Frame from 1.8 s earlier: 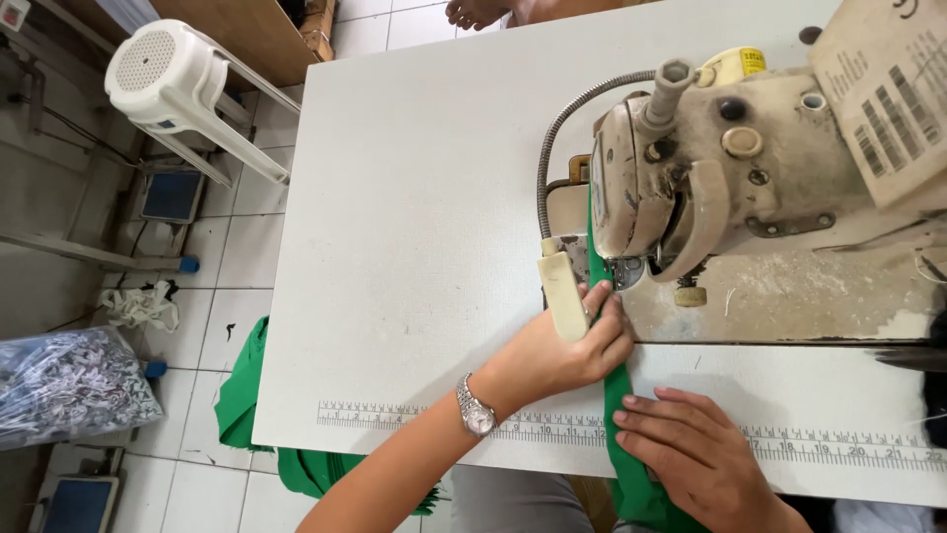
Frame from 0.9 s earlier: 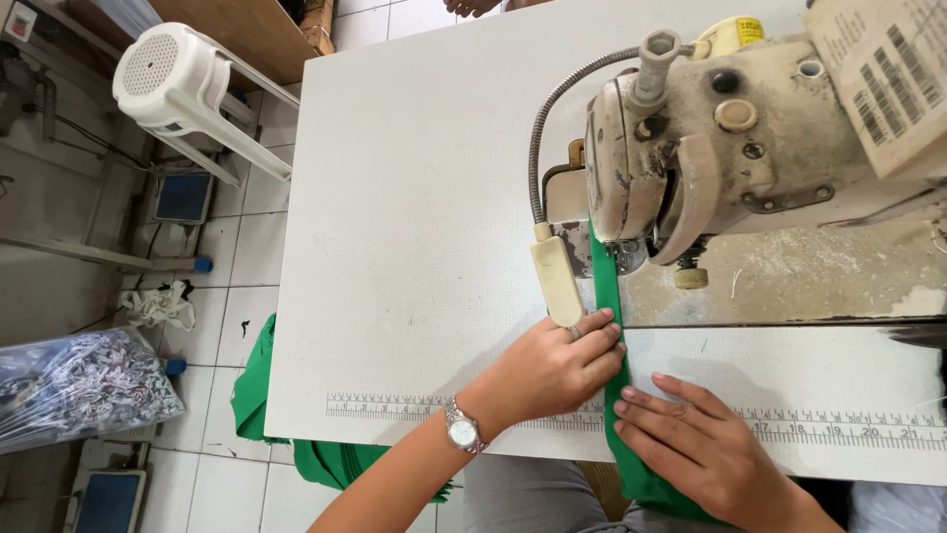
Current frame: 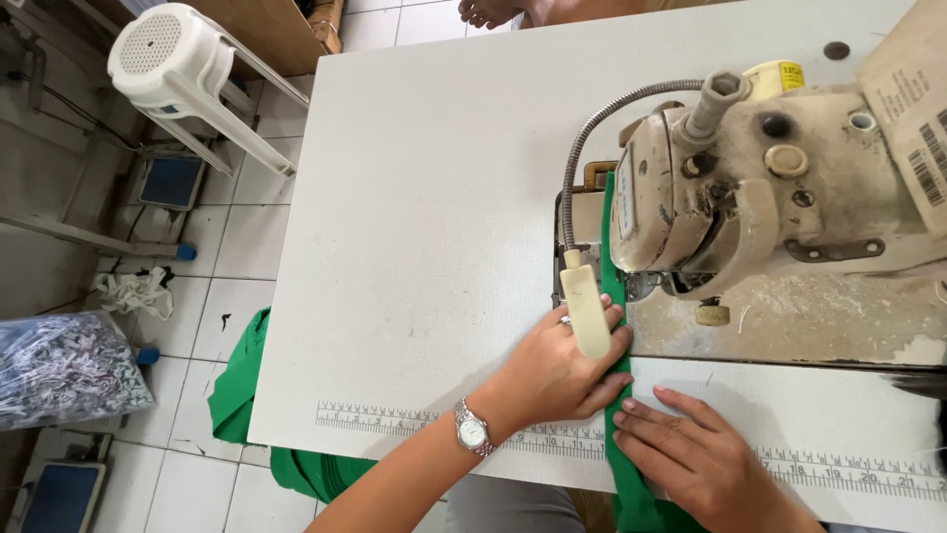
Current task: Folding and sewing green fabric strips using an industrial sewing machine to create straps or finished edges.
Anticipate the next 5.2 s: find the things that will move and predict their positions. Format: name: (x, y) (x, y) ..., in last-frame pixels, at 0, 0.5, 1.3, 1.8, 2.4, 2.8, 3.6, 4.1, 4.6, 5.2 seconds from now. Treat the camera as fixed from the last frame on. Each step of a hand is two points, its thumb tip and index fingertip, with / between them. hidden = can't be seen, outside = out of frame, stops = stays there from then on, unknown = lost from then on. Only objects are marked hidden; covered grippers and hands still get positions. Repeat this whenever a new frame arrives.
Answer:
long green fabric strip: (620, 367) (617, 360) (617, 363) (557, 365) (604, 376) (622, 368) (614, 375) (606, 383) (609, 367) (612, 369)
left hand: (626, 375)/(628, 332) (619, 339)/(624, 307) (616, 417)/(611, 404) (555, 381)/(541, 380) (603, 421)/(600, 414) (625, 434)/(639, 436) (607, 347)/(628, 338) (615, 343)/(629, 314) (609, 315)/(626, 287) (603, 333)/(599, 340)
right hand: (636, 459)/(613, 436) (632, 420)/(613, 405) (640, 424)/(636, 409) (615, 348)/(612, 332) (627, 369)/(608, 358) (646, 426)/(623, 402) (638, 414)/(615, 401) (629, 401)/(612, 393) (631, 356)/(613, 356) (635, 359)/(622, 356)

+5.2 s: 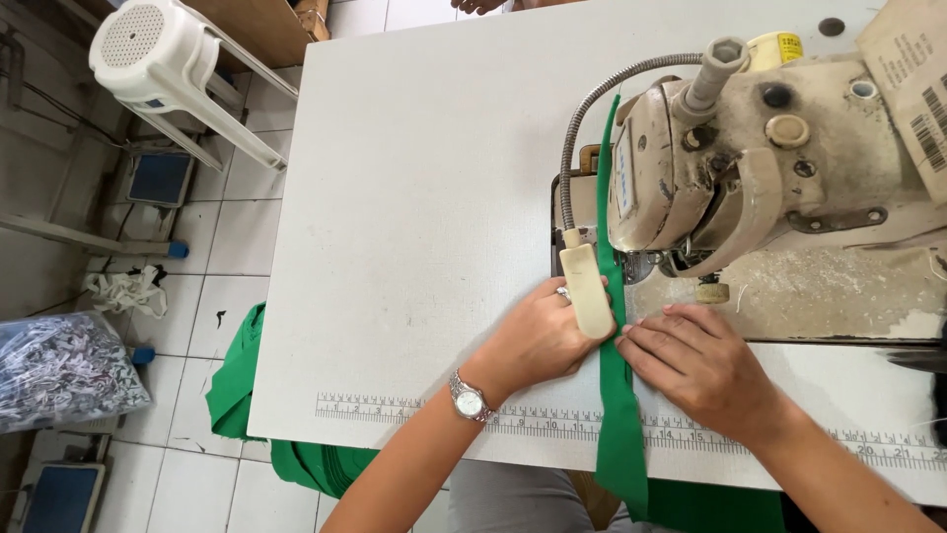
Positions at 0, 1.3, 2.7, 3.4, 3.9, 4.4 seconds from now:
long green fabric strip: (611, 355) (588, 359) (586, 373) (591, 358) (593, 374) (608, 391)
left hand: (601, 320)/(598, 327) (564, 366)/(573, 355) (575, 391)/(572, 372) (580, 395)/(581, 373) (568, 416)/(570, 396) (596, 465)/(593, 434)
right hand: (634, 345)/(621, 342) (619, 377)/(605, 365) (613, 394)/(596, 380) (606, 396)/(591, 384) (627, 427)/(610, 391) outside

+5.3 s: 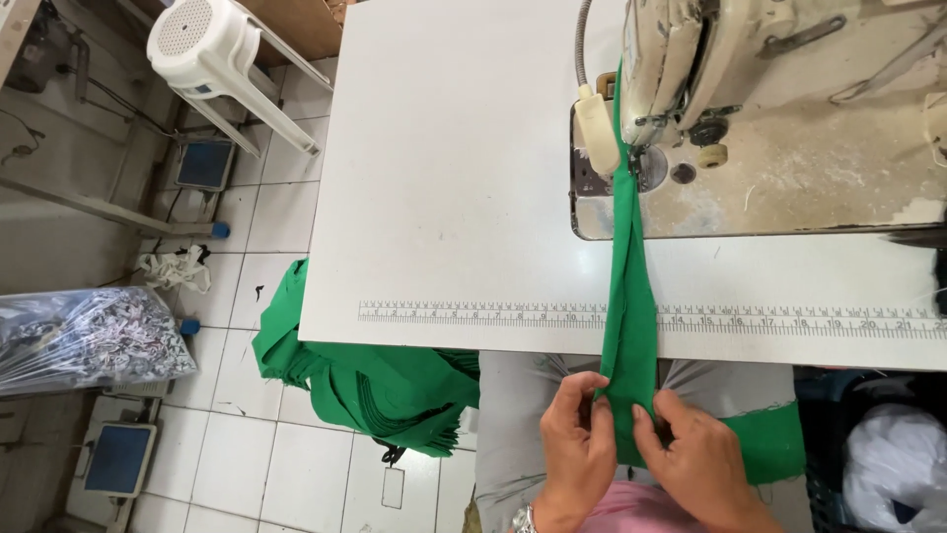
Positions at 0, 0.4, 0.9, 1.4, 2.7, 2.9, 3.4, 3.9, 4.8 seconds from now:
long green fabric strip: (630, 303) (649, 302) (646, 282) (614, 253) (608, 239) (607, 243) (609, 250) (615, 242) (620, 223)
left hand: (598, 399)/(605, 388) (629, 411)/(645, 388) (629, 304)/(617, 258) (606, 267)/(598, 237) (583, 284)/(620, 235) (577, 300)/(622, 241) (596, 295)/(623, 249) (593, 294)/(622, 260) (614, 275)/(611, 245)
right hand: (639, 415)/(662, 429) (673, 426)/(703, 358) (659, 429)/(663, 355) (669, 223)/(640, 210) (643, 214)/(634, 201) (667, 211)/(632, 206) (662, 267)/(627, 243) (666, 209)/(637, 187) (628, 307)/(617, 253)

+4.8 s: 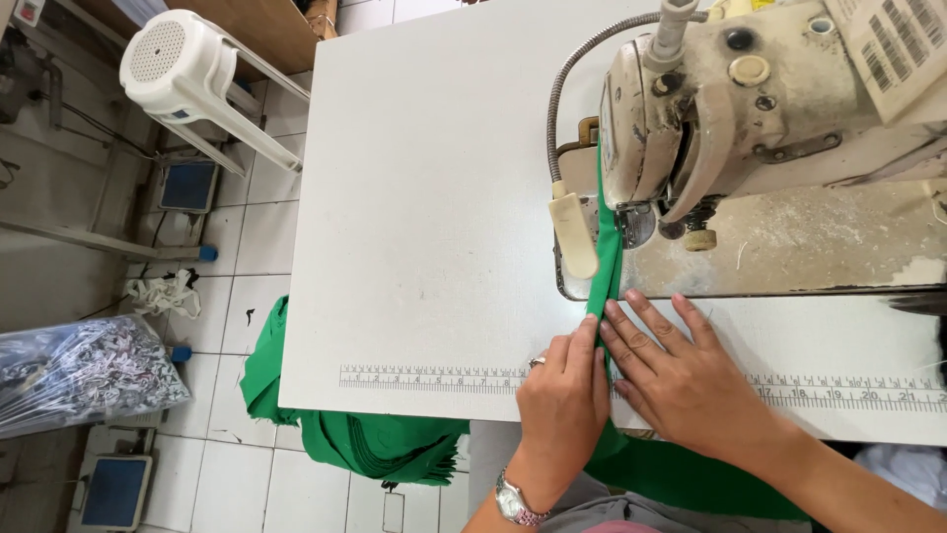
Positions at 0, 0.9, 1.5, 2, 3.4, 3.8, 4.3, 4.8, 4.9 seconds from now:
long green fabric strip: (602, 293) (599, 313) (615, 285) (613, 280) (614, 297) (615, 306) (615, 306) (612, 294) (610, 293)
left hand: (598, 350)/(594, 317) (578, 340)/(580, 332) (633, 331)/(634, 341) (634, 348)/(619, 340) (614, 275)/(618, 235) (604, 290)/(612, 276) (605, 289)/(619, 259) (601, 264)/(618, 239) (603, 265)/(618, 243)
right hand: (613, 382)/(600, 325) (616, 375)/(601, 327) (643, 372)/(642, 354) (640, 370)/(631, 350) (651, 344)/(632, 329) (648, 348)/(628, 326) (650, 346)/(628, 322) (642, 309)/(616, 291) (642, 310)/(615, 289)

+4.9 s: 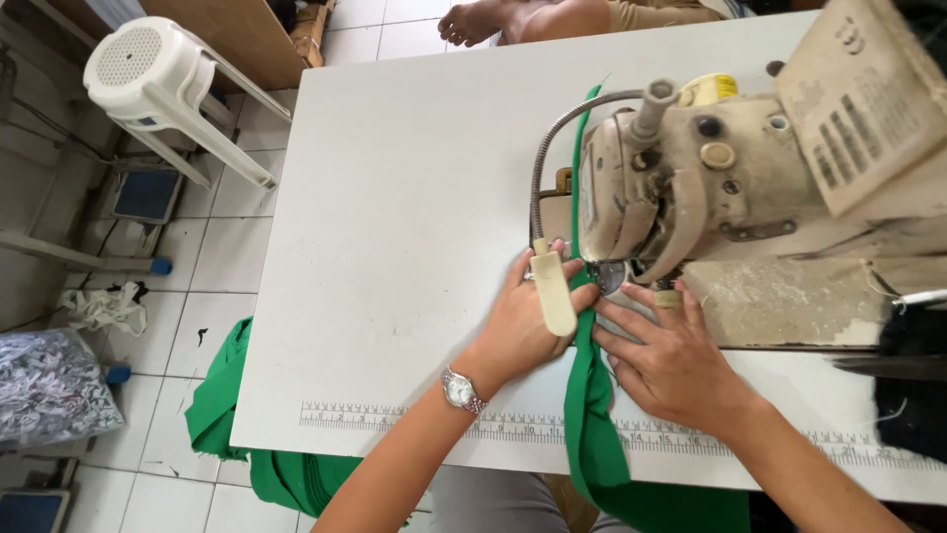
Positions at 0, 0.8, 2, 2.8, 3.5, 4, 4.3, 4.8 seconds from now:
long green fabric strip: (584, 338) (598, 359) (582, 391) (584, 396) (589, 344) (581, 363) stops
left hand: (579, 310)/(593, 289) (590, 440)/(587, 424) (565, 512)/(552, 500) (568, 506)/(559, 479) (586, 422)/(602, 386) (591, 422)/(600, 393) (586, 456)/(594, 434) (580, 432)/(560, 422)
right hand: (615, 356)/(589, 334) (645, 515)/(615, 484) (614, 514)/(612, 496) (608, 520)/(583, 498) (641, 474)/(594, 447) (625, 400)/(593, 365) (619, 458)/(583, 415) (607, 478)/(579, 438)

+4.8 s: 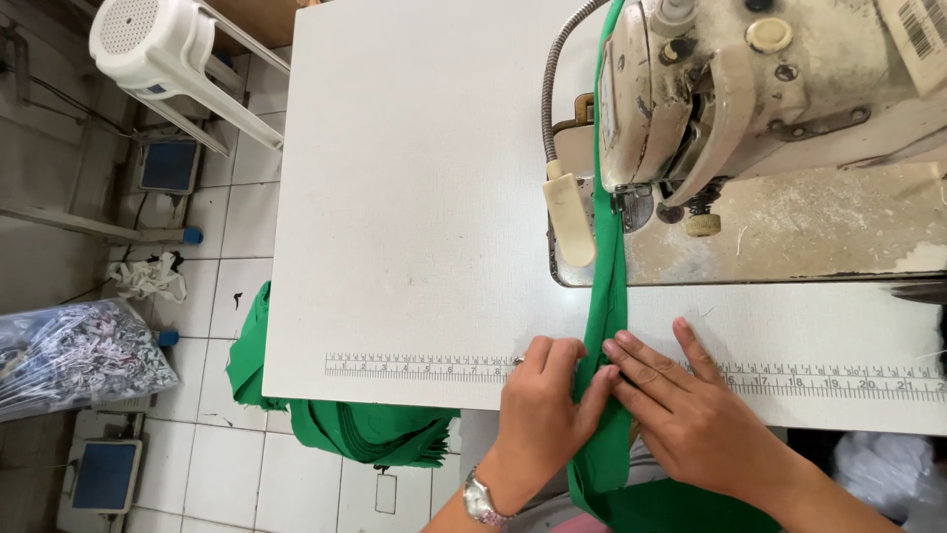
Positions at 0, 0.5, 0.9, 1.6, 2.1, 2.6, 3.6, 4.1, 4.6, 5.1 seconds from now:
left hand: (603, 366)/(582, 357) (599, 349)/(599, 369) (634, 348)/(631, 355) (626, 346)/(623, 355) (575, 338)/(575, 340) (575, 337)/(573, 344) (634, 338)/(632, 347) (647, 350)/(634, 355) (632, 341)/(623, 357) (624, 349)/(617, 359)
right hand: (632, 411)/(602, 372) (635, 409)/(607, 377) (646, 416)/(621, 405) (650, 412)/(620, 396) (629, 313)/(635, 301) (623, 341)/(610, 329) (644, 353)/(646, 359) (654, 354)/(648, 363) (642, 363)/(626, 340) (646, 356)/(631, 345)

